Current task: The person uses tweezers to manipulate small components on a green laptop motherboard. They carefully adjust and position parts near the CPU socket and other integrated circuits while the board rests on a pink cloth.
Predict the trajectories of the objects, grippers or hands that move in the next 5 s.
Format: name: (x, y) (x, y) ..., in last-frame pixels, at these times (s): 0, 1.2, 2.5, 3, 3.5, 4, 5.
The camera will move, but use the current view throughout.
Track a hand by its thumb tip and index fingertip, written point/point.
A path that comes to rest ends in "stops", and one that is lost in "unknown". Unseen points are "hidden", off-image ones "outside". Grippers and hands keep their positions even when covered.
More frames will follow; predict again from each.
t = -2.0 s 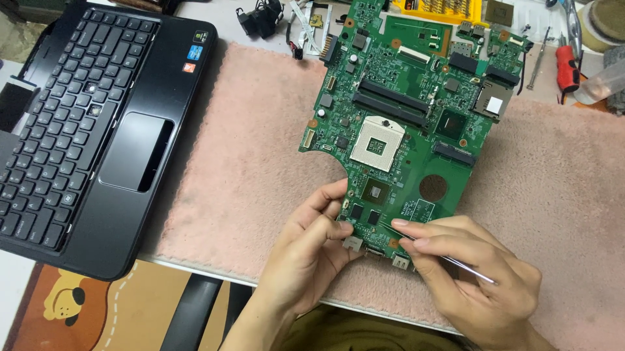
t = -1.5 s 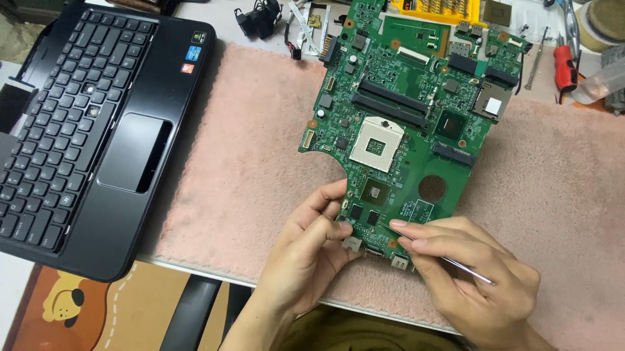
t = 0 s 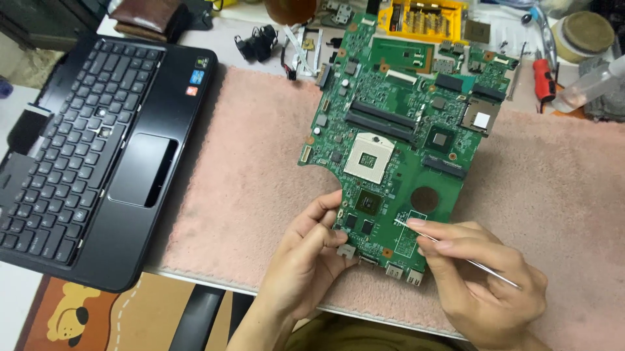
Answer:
green laptop motherboard: (395, 142) (354, 188) (352, 186) (353, 185) stops
metal tweezers: (459, 253) (483, 206) (440, 249) (429, 266) (430, 266) (444, 261) (438, 260)
left hand: (344, 236)/(352, 197) (368, 276)/(346, 240) (354, 195)/(349, 160) (351, 185)/(342, 171) (354, 182)/(342, 169) (355, 176)/(334, 167) (357, 180)/(328, 169)
right hand: (418, 241)/(439, 245) (453, 209)/(470, 196) (412, 244)/(424, 244) (400, 245)/(408, 255) (404, 246)/(406, 255) (414, 245)/(424, 253) (413, 240)/(415, 249)

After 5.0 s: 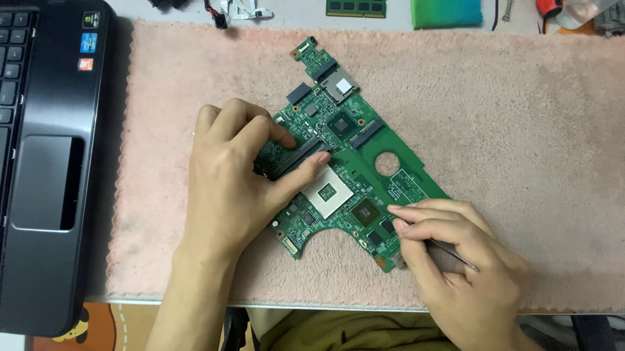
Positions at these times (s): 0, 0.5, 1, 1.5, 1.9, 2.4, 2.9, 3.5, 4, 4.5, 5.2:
metal tweezers: (432, 242) (430, 236) (431, 236) (433, 230) (429, 222) (426, 226) stops
right hand: (400, 220)/(403, 231) (397, 220)/(402, 230) (399, 219)/(405, 227) (400, 217)/(407, 225) (396, 214)/(407, 215) (393, 217)/(398, 220) (395, 216)/(398, 221) (392, 215)/(397, 222) (392, 214)/(397, 224) (392, 212)/(399, 224) (390, 213)/(394, 224)

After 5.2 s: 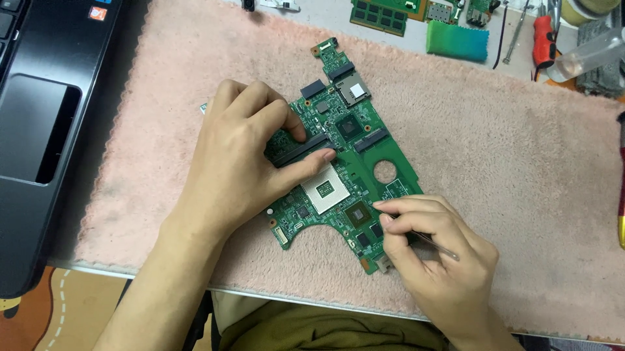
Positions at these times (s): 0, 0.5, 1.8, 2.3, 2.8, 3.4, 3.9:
metal tweezers: (415, 233) (415, 233) (406, 180) stops
right hand: (386, 216)/(390, 228) (385, 216)/(390, 227) (389, 191)/(414, 173) (385, 191)/(412, 173) (385, 190)/(411, 175) stops

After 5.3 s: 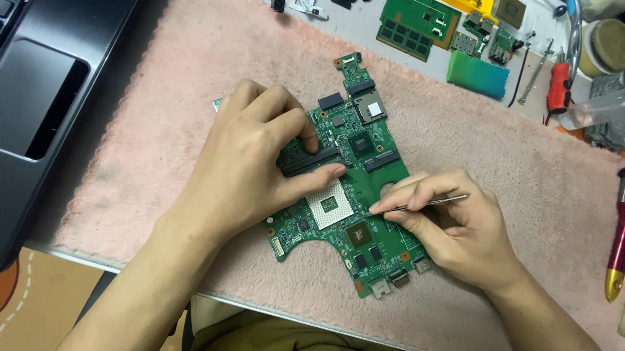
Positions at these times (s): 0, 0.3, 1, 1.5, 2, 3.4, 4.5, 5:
metal tweezers: (416, 207) (417, 205) (418, 202) (418, 204) (423, 201) (424, 242) (422, 247) (416, 230)
right hand: (391, 213)/(416, 205) (390, 213)/(416, 203) (394, 212)/(415, 201) (395, 210)/(413, 204) (397, 208)/(417, 204) (387, 227)/(408, 233) (390, 230)/(406, 251) (379, 228)/(403, 227)

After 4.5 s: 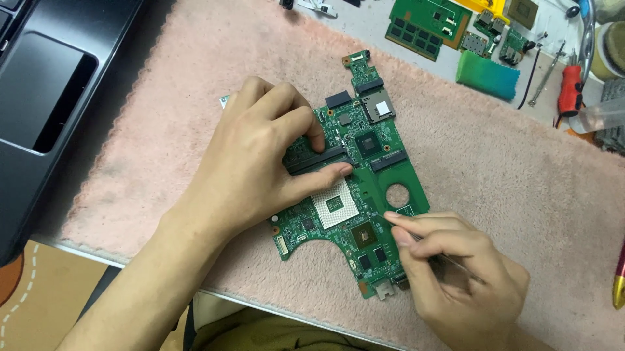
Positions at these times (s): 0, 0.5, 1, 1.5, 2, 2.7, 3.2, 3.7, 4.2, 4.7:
green laptop motherboard: (345, 174) (345, 174) (345, 174) (344, 174) (346, 173) (347, 175) (345, 176) (343, 191) (353, 171) (353, 173)
metal tweezers: (430, 249) (424, 231) (415, 242) (414, 244) (422, 212) (424, 206) (438, 203) (406, 228) (437, 231) (430, 223)
left hand: (350, 172)/(312, 149) (350, 171)/(312, 149) (351, 171)/(313, 149) (350, 171)/(311, 150) (350, 171)/(312, 147) (351, 172)/(317, 146) (346, 178)/(323, 142) (345, 194)/(334, 157) (349, 169)/(314, 132) (351, 173)/(310, 137)
right hand: (396, 231)/(413, 252) (386, 229)/(411, 228) (378, 229)/(396, 239) (377, 231)/(392, 243) (396, 221)/(423, 207) (396, 213)/(427, 206) (405, 214)/(431, 198) (369, 233)/(386, 226) (398, 214)/(407, 219) (393, 209)/(405, 214)

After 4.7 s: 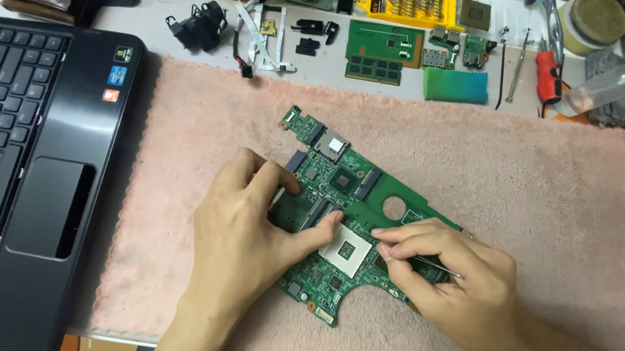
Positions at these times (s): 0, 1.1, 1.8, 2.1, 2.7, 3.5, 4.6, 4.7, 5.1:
green laptop motherboard: (337, 217) (339, 220) (339, 221) (339, 221) (340, 220) (338, 221) (317, 235) stops
metal tweezers: (418, 257) (415, 264) (412, 264) (413, 264) (411, 263) (411, 259) (387, 246) (386, 245) (403, 243)
left hand: (336, 217)/(289, 194) (336, 220)/(292, 200) (337, 221)/(292, 181) (337, 221)/(292, 179) (338, 221)/(293, 179) (336, 221)/(293, 179) (290, 181)/(291, 175) stops
right hand: (380, 248)/(392, 253) (377, 251)/(391, 261) (376, 251)/(390, 263) (377, 250)/(389, 262) (376, 251)/(388, 260) (375, 253)/(387, 257) (371, 256)/(380, 243) (370, 255)/(380, 242) (377, 253)/(397, 243)

